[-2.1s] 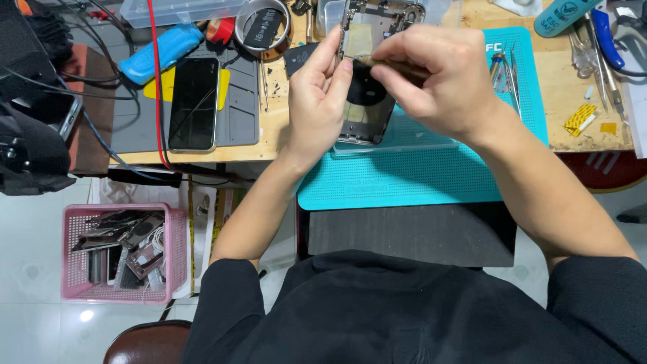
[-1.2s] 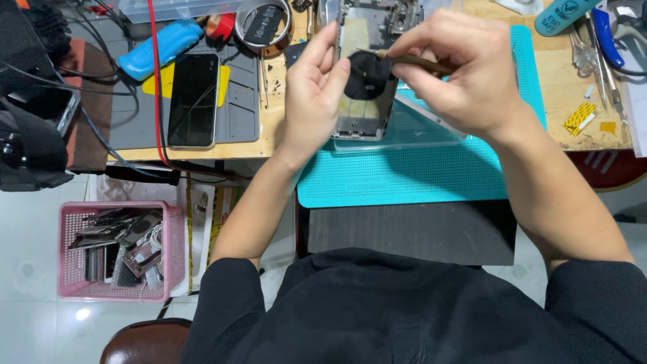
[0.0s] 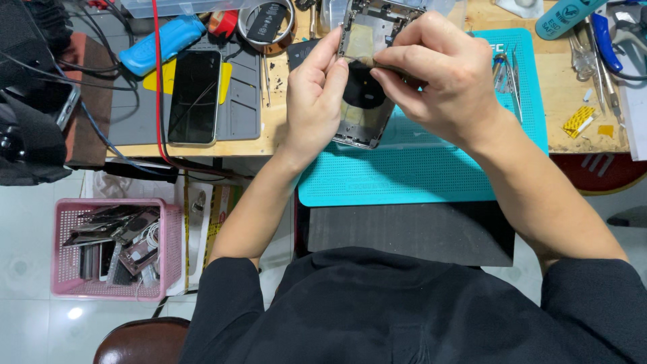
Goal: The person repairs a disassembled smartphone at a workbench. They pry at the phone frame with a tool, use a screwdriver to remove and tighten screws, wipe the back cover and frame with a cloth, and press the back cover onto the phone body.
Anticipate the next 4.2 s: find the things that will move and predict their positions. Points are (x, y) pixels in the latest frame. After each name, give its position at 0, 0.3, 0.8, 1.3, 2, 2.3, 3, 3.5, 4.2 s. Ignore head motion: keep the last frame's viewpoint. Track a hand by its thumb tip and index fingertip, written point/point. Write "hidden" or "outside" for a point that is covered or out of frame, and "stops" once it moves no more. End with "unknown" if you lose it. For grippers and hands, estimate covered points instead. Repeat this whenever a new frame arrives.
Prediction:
opened phone housing with charging coil: (370, 74) (373, 72) (373, 72) (375, 71) (379, 72) (379, 72) (371, 60) (292, 42) (304, 58)
brass-handled precision screwdriver: (402, 73) (406, 69) (404, 71) (404, 70) (402, 67) (408, 67) (436, 64) (435, 91) (400, 72)
left hand: (344, 60)/(346, 25) (347, 56)/(347, 24) (346, 57)/(348, 23) (349, 57)/(351, 21) (356, 64)/(350, 22) (358, 66)/(353, 22) (350, 55)/(346, 17) (250, 37)/(259, 21) (253, 46)/(269, 43)
right hand: (382, 71)/(383, 58) (385, 67)/(386, 53) (384, 69)/(383, 58) (383, 67)/(384, 58) (386, 69)/(397, 60) (390, 70)/(399, 56) (419, 60)/(419, 45) (435, 87)/(407, 79) (395, 58)/(387, 76)

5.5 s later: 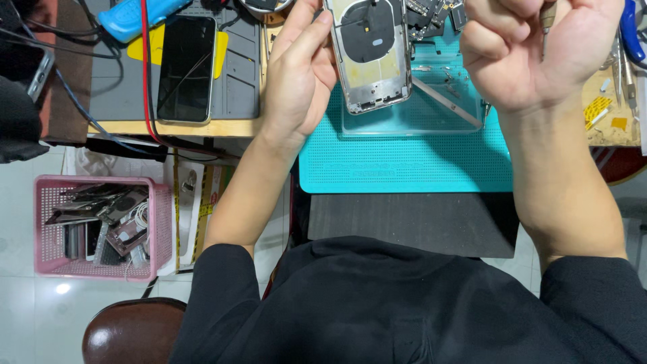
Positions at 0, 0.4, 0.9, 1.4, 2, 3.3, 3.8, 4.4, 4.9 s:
opened phone housing with charging coil: (368, 28) (372, 28) (379, 43) (377, 62) (381, 69) (380, 68) (376, 69) (373, 47) (372, 58)
brass-handled precision screwdriver: (547, 16) (567, 13) (445, 0) (441, 25) (409, 47) (407, 47) (393, 45) (401, 22) (393, 33)
left hand: (322, 17)/outside (331, 16)/outside (338, 21)/outside (343, 29)/(367, 5) (365, 41)/(374, 4) (366, 46)/(364, 5) (362, 44)/(360, 2) (360, 22)/outside (363, 34)/outside
right hand: outside/(554, 15) outside (495, 4)/(485, 11) (438, 26)/(442, 19) (420, 60)/(416, 49) (401, 50)/(413, 46) (390, 47)/(411, 54) (401, 30)/(400, 21) (392, 35)/(401, 33)

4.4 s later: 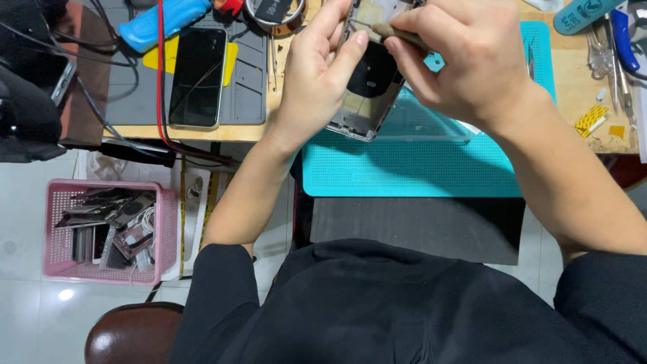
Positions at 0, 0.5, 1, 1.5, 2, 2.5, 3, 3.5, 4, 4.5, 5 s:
opened phone housing with charging coil: (377, 59) (376, 69) (375, 75) (375, 61) (387, 31) (378, 29) (391, 52) (390, 57) (382, 46) (420, 66) (428, 64)
brass-handled precision screwdriver: (404, 35) (396, 45) (390, 47) (469, 8) (473, 8) (482, 16) (466, 36) (461, 45) (479, 22) hidden hidden
left hand: (364, 35)/(368, 5) (368, 46)/(352, 1) (365, 50)/outside (355, 35)/(365, 5) (356, 36)/outside (345, 38)/outside (379, 75)/(374, 9) (382, 78)/(382, 23) (378, 94)/(367, 32) (336, 38)/(382, 43) (342, 39)/(387, 44)
right hand: (404, 42)/(403, 34) (396, 48)/(404, 46) (388, 42)/(415, 62) (444, 10)/(452, 8) outside (441, 31)/(444, 25) (424, 48)/(427, 42) (425, 67)/(418, 50) (447, 30)/(446, 38) (483, 1)/(474, 7) outside/(536, 7)

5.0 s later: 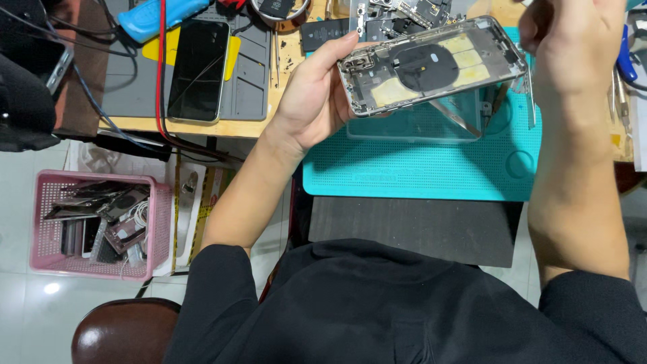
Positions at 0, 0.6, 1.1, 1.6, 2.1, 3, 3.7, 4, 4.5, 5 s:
opened phone housing with charging coil: (432, 67) (414, 34) (414, 39) (407, 42) (407, 45) (393, 32) (397, 28) stops
brass-handled precision screwdriver: hidden (459, 60) (419, 68) (414, 72) (409, 79) (402, 69) (408, 68) (412, 69) (412, 65) (419, 63)
left hand: (347, 38)/(392, 44) (359, 67)/(385, 22) (360, 76)/(381, 27) (359, 79)/(378, 30) (374, 84)/(375, 29) (364, 72)/(368, 17) (369, 71)/(367, 11) (367, 74)/(365, 16) (369, 67)/(364, 8) (372, 67)/(365, 9)
right hand: outside/(540, 15) (450, 69)/(457, 63) (418, 71)/(418, 61) (411, 72)/(414, 63) (396, 76)/(404, 72) (383, 70)/(393, 61) (390, 70)/(398, 59) (391, 69)/(392, 57) (397, 67)/(397, 54) (403, 69)/(401, 55)

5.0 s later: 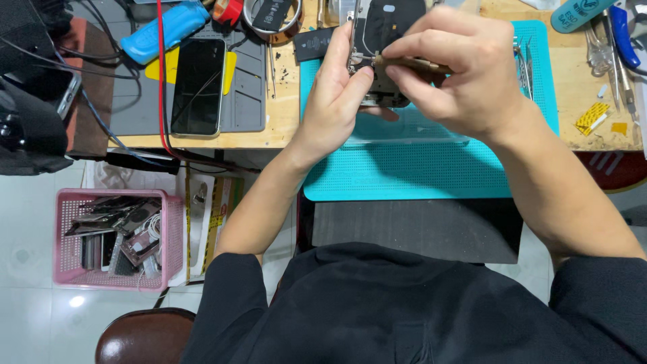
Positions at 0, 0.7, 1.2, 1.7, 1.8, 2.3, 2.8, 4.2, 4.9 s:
opened phone housing with charging coil: (390, 26) (386, 24) (362, 20) (339, 38) (330, 40) (334, 40) (360, 42) (378, 43) (373, 38)
brass-handled precision screwdriver: (412, 64) (452, 56) (469, 42) (417, 72) (408, 68) (431, 60) (406, 75) (383, 87) (381, 95)
left hand: (367, 70)/(357, 14) (369, 57)/(364, 4) (341, 30)/outside (293, 30)/outside (277, 26)/outside (278, 28)/(316, 4) (309, 31)/(358, 20) (324, 37)/(371, 32) (323, 35)/(355, 19)
right hand: (397, 71)/(394, 57) (441, 59)/(430, 44) (510, 52)/(503, 49) (409, 55)/(408, 62) (398, 58)/(399, 58) (439, 40)/(431, 55) (418, 80)/(411, 68) (385, 88)/(382, 84) (380, 96)/(380, 89)

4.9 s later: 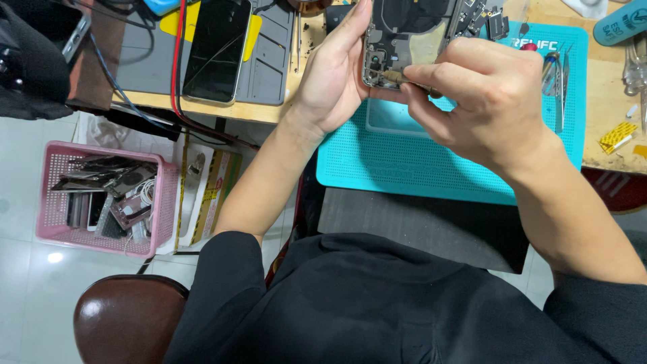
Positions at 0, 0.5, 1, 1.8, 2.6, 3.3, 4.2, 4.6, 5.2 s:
brass-handled precision screwdriver: (414, 83) (416, 83) (417, 84) (417, 83) (421, 73) (421, 73) (413, 71) (410, 68) (409, 65)
left hand: (359, 9)/outside (360, 9)/outside (359, 8)/outside (358, 8)/outside (361, 9)/outside (361, 14)/(405, 1) (363, 17)/(401, 3) (349, 11)/outside outside
right hand: (413, 84)/(415, 76) (411, 83)/(418, 76) (409, 83)/(417, 76) (409, 82)/(416, 77) (418, 70)/(424, 67) (418, 74)/(425, 67) (403, 67)/(408, 62) (398, 61)/(410, 60) (398, 62)/(398, 52)

